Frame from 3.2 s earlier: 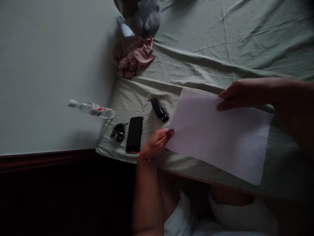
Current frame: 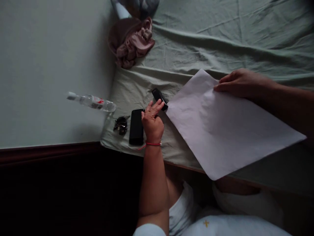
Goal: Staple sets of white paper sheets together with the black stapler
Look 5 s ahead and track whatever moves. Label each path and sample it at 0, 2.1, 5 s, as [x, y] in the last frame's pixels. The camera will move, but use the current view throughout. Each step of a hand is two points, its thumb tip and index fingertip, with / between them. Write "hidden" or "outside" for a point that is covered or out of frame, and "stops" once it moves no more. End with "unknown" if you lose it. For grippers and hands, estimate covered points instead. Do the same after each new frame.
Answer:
stack of white paper sheets: [227, 126] [193, 86] [200, 75]
left hand: [156, 117]/[165, 103] [158, 112]/[153, 117] [154, 109]/[152, 116]

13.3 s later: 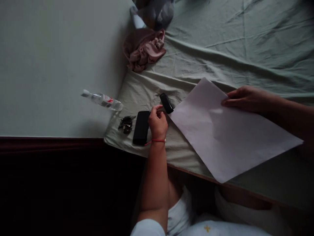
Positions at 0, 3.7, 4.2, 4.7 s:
stack of white paper sheets: [230, 130] [227, 138] [229, 139] [214, 115]
right hand: [221, 104]/[217, 107] [225, 110]/[212, 105] [225, 110]/[213, 108] [229, 93]/[224, 89]

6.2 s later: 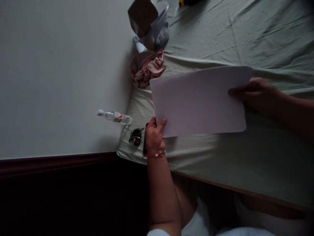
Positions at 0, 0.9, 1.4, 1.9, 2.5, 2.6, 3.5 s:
stack of white paper sheets: [200, 103] [211, 94] [213, 88] [213, 86] [211, 89] [211, 89] [214, 86]
left hand: [167, 117]/[162, 117] [177, 115]/[172, 118] [174, 113]/[171, 117] [168, 111]/[167, 122] [170, 114]/[165, 118] [168, 113]/[165, 118] [169, 111]/[171, 115]
right hand: [227, 94]/[233, 97] [237, 78]/[239, 85] [243, 70]/[238, 82] [239, 74]/[229, 80] [242, 72]/[242, 84] [243, 74]/[242, 84] [247, 71]/[245, 84]

